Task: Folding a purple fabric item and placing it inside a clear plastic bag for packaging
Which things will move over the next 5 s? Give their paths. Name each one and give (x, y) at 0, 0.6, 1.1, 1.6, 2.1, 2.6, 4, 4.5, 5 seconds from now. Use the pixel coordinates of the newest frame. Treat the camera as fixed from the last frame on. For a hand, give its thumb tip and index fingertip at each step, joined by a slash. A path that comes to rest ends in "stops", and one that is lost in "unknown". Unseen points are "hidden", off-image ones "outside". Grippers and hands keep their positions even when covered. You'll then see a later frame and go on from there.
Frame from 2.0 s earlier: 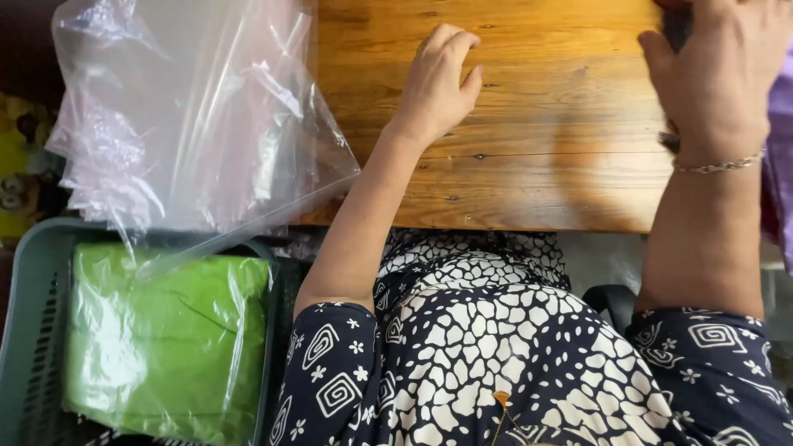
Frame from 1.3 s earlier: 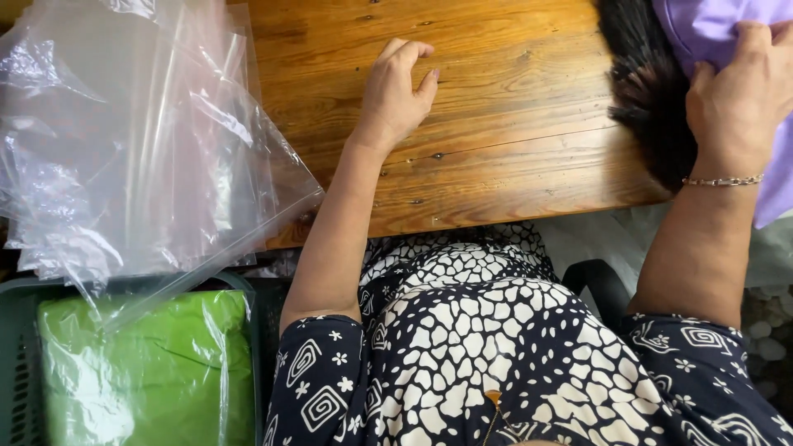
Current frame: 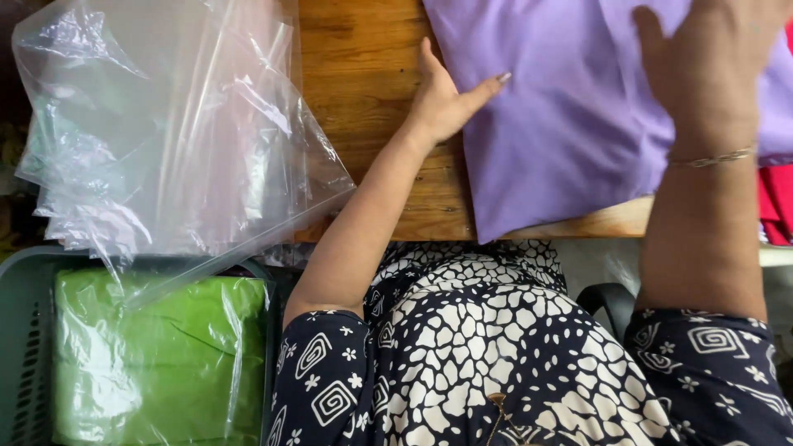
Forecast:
purple fabric cushion: (589, 105) (538, 112) (541, 78) (541, 78) (541, 78) (541, 78) (538, 104) (513, 144) (516, 153)
dark feather duster: (667, 131) (667, 131) (691, 79) (499, 87) (485, 139) (581, 65) (648, 75) (604, 79) (544, 8)
left hand: (503, 81)/(419, 43) (420, 93)/(404, 31) (495, 112)/(478, 52) (502, 124)/(491, 71) (518, 143)/(511, 79) (477, 120)/(424, 27) (509, 114)/(479, 63) (452, 108)/(449, 117) (480, 94)/(462, 88)
right hand: (669, 1)/outside (658, 62)/(693, 58) (700, 149)/(717, 138) (576, 117)/(555, 84) (561, 149)/(539, 112) (624, 139)/(610, 104) (699, 141)/(698, 119) (675, 156)/(673, 99) (550, 29)/outside

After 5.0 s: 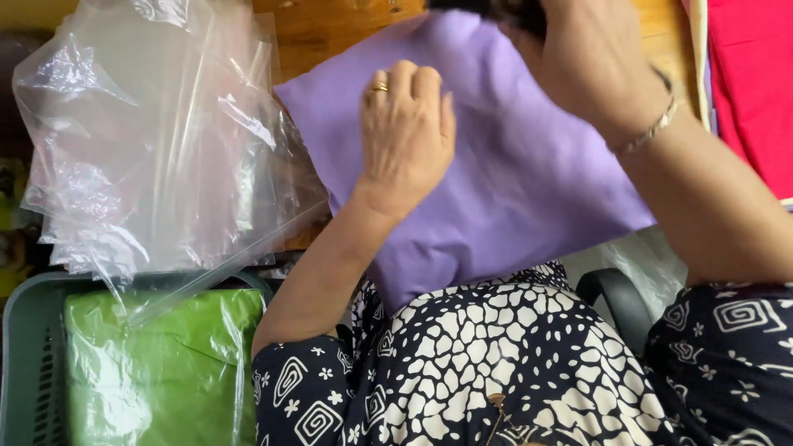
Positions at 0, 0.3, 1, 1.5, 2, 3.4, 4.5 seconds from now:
purple fabric cushion: (477, 155) (470, 136) (493, 133) (500, 116) (499, 110) stops
dark feather duster: (502, 12) (531, 64) (625, 45) (627, 29) (595, 68) (600, 52) (664, 77)
left hand: (449, 99)/(431, 95) (440, 98)/(401, 53) (465, 91)/(429, 38) (480, 37)/outside (477, 152)/(443, 90) (518, 183)/(498, 106) (509, 184)/(501, 130)
right hand: (510, 32)/outside (588, 101)/(569, 84) (655, 65)/(651, 47) (620, 70)/(652, 36) (648, 120)/(637, 99) (645, 108)/(649, 85) (701, 127)/(700, 111)

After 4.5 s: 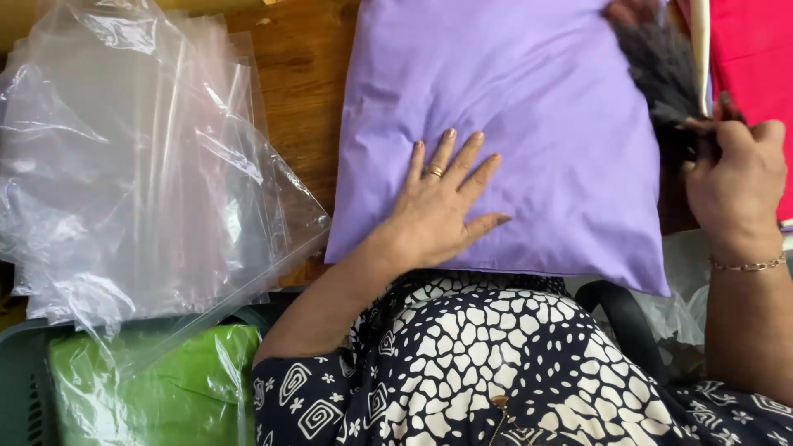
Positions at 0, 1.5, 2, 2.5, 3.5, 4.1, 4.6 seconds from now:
purple fabric cushion: (498, 134) (465, 159) (496, 138) (501, 139) (494, 141) stops
dark feather duster: (669, 87) (582, 137) (766, 26) (619, 30) (521, 148) (687, 139) (687, 139)
left hand: (509, 215)/(499, 152) (392, 99)/(375, 94) (396, 164)/(376, 155) (457, 134)/(428, 75) (444, 133)/(412, 76) (448, 127)/(412, 77) (457, 174)/(429, 112)
right hand: (707, 140)/(706, 124) (646, 208)/(643, 167) (566, 24)/(595, 0) (656, 82)/(646, 62) (569, 210)/(559, 174) (658, 120)/(733, 67) (557, 194)/(578, 126)

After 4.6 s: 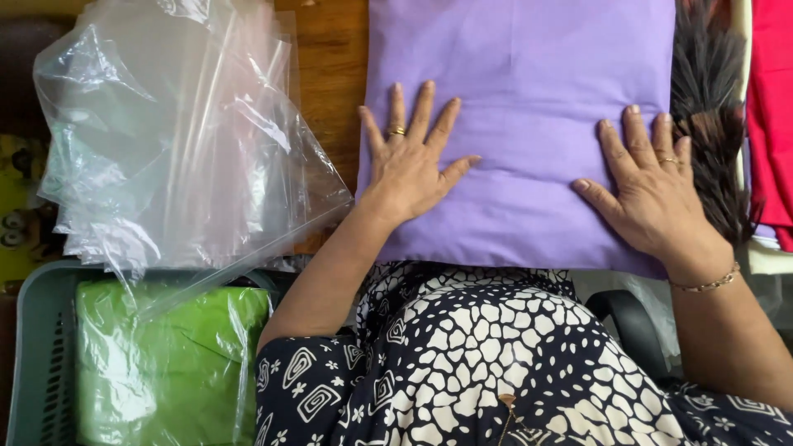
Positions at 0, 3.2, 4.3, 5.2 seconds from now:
purple fabric cushion: (518, 126) (518, 126) (524, 148) (588, 163)
clear plastic bag: (192, 151) (383, 114) (362, 111) (362, 127)
left hand: (477, 156)/(455, 95) (486, 161)/(437, 125) (461, 143)/(432, 109) (446, 98)/(436, 38)
right hand: (576, 183)/(603, 119) (474, 46)/(522, 66) (597, 54)/(619, 59) unknown

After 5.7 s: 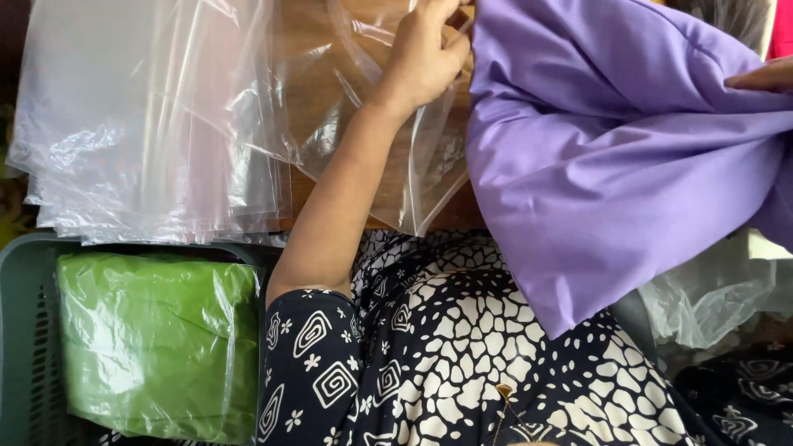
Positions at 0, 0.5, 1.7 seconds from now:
purple fabric cushion: (626, 149) (611, 173) (616, 83)
clear plastic bag: (347, 105) (360, 98) (368, 64)
left hand: (465, 37)/(474, 25) outside/(450, 15) (455, 142)/(446, 136)
right hand: (735, 103)/(720, 120) (754, 137)/(701, 108) (654, 46)/(639, 26)

